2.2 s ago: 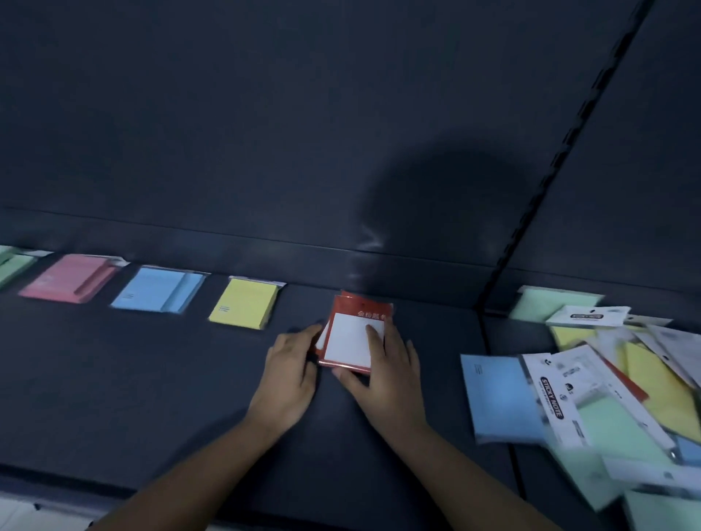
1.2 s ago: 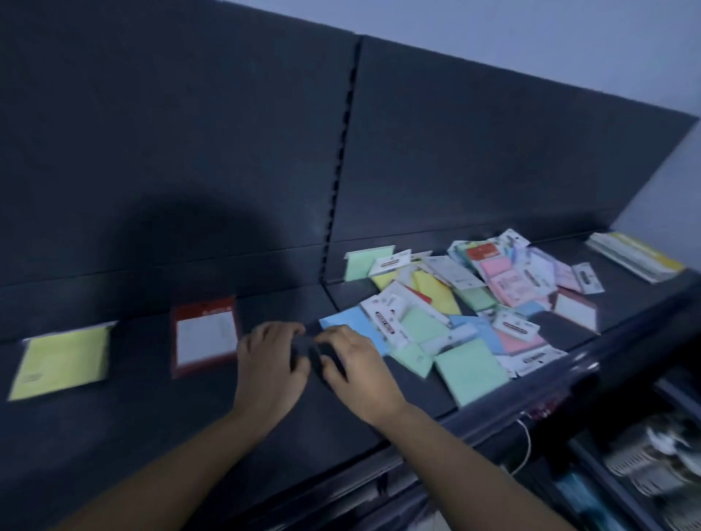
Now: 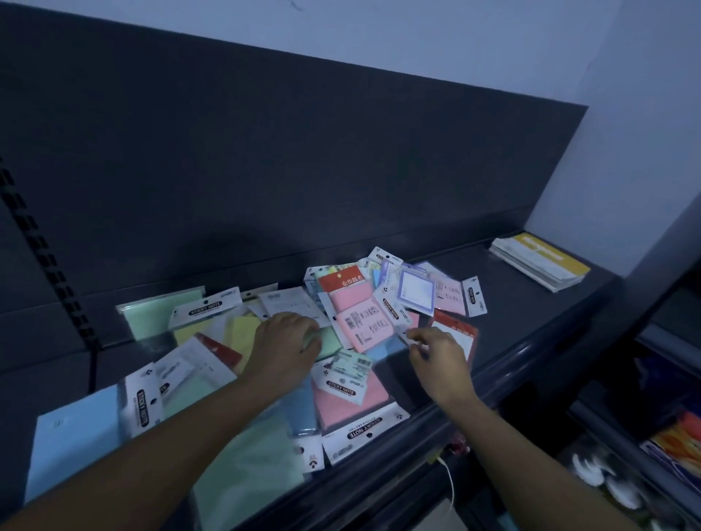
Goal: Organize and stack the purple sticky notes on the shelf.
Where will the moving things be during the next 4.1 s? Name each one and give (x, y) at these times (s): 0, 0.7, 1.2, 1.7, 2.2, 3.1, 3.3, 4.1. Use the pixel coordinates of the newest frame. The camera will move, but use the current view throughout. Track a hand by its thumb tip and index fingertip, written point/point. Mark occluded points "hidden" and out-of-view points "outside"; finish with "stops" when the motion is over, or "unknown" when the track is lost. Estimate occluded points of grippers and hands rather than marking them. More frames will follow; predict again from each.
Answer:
purple sticky note pack: (415, 290) (415, 290) (412, 292) (404, 265) (321, 277) outside outside hidden
purple sticky note pack: hidden hidden (413, 266) (421, 255) (384, 247) (57, 446) (48, 409) outside
left hand: (317, 328)/(318, 327) (395, 286)/(380, 285) (412, 295)/(374, 270) (402, 266)/(395, 263) (290, 258)/(302, 270) outside outside outside
right hand: (415, 345)/(407, 332) (456, 303)/(450, 294) (416, 271)/(417, 266) (418, 241)/(421, 239) (384, 214)/(385, 224) (64, 424)/(70, 415) (40, 382)/(59, 383) (51, 377)/(40, 383)

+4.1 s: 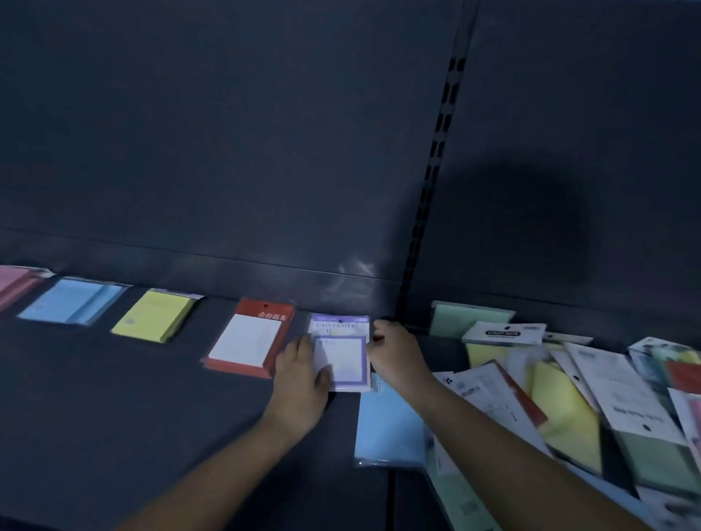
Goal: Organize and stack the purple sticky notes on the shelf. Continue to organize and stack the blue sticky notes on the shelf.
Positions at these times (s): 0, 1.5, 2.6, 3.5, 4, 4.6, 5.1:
large blue sticky note pack: (391, 427) (461, 418) (50, 444) outside (48, 310) hidden hidden
blue sticky note pack: (613, 495) (591, 491) (118, 406) (58, 311) (82, 296) stops
left hand: (324, 363)/(313, 336) (464, 368)/(447, 371) outside/(15, 425) outside (32, 264)/(52, 274) (56, 290)/(71, 279) (108, 335)/(122, 326)
right hand: (374, 343)/(365, 344) (594, 515)/(637, 517) (136, 419)/(147, 402) (68, 312)/(68, 300) (83, 273)/(93, 267) (77, 290)/(100, 273) (133, 342)/(137, 330)

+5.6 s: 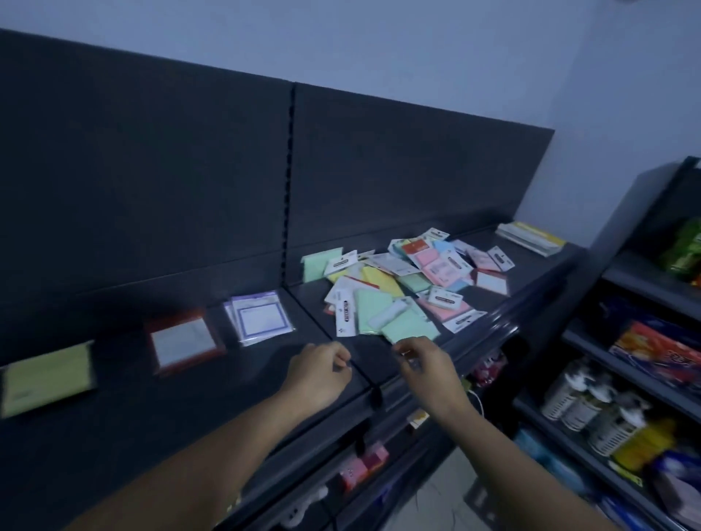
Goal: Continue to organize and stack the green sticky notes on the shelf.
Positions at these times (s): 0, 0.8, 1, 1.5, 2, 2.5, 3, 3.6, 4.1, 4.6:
green sticky note pack: (369, 309) (373, 305) (372, 300) (352, 278) (272, 328) outside hidden hidden hidden hidden
large green sticky note pack: (407, 326) (406, 321) (408, 315) (401, 269) (303, 287) outside outside outside outside outside
left hand: (347, 362)/(350, 356) (371, 326)/(337, 304) (362, 315)/(346, 303) (328, 271)/(333, 268) (253, 318)/(256, 322) outside unknown
right hand: (400, 356)/(391, 346) (394, 336)/(420, 305) (393, 327)/(427, 291) (408, 256)/(411, 258) (306, 273)/(306, 278) (13, 422)/(14, 434) outside outside outside outside

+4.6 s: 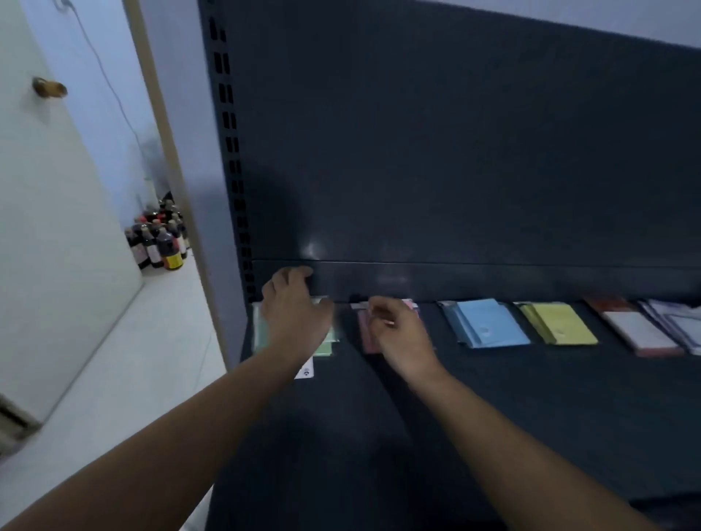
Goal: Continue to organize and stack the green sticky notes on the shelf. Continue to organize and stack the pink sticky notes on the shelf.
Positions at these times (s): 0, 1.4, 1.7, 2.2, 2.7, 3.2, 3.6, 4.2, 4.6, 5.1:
left hand: (321, 298)/(307, 266) outside outside outside outside outside outside outside outside outside
right hand: (372, 318)/(365, 302) outside outside outside outside outside outside outside outside outside

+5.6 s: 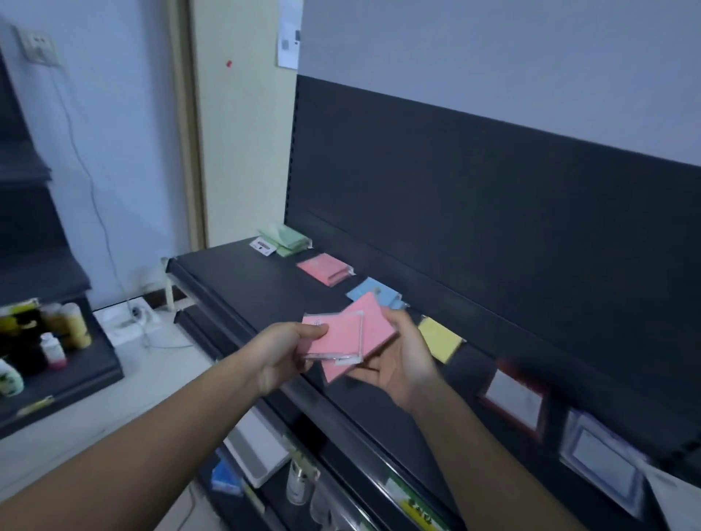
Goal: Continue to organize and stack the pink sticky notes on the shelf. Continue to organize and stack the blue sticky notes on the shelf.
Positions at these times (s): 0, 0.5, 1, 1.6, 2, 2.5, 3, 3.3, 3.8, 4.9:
pink sticky note pack with white header: (370, 326) (336, 277) (318, 246) (330, 261) (326, 258) (329, 269) stops
small pink sticky note pack: (332, 336) (313, 261) (343, 258) (343, 277) (337, 268) (315, 256) stops
left hand: (326, 330)/(333, 328) (309, 258)/(312, 255) (314, 243)/(314, 232) (330, 259)/(327, 246) (327, 258)/(322, 245) (396, 292)/(401, 279) outside outside outside outside
right hand: (378, 308)/(351, 315) (350, 285)/(341, 273) (343, 260)/(344, 250) (341, 277)/(346, 270) (324, 263)/(340, 261) (410, 328)/(410, 314) outside outside unknown

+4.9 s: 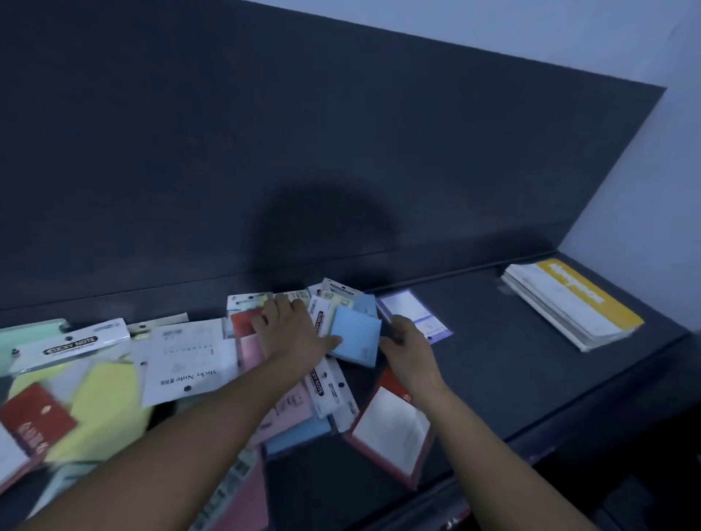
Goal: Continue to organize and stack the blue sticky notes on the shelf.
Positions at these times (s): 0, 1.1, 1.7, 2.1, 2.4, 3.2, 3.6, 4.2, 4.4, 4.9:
small blue sticky note pack with white header: (353, 334) (278, 329) outside hidden hidden hidden hidden hidden hidden hidden
small blue sticky note pack: (366, 305) (370, 281) outside hidden hidden hidden hidden hidden hidden hidden
left hand: (339, 335)/(299, 306) (264, 303)/(249, 311) outside unknown
right hand: (385, 339)/(384, 321) (381, 284)/(393, 277) outside/(33, 444) unknown

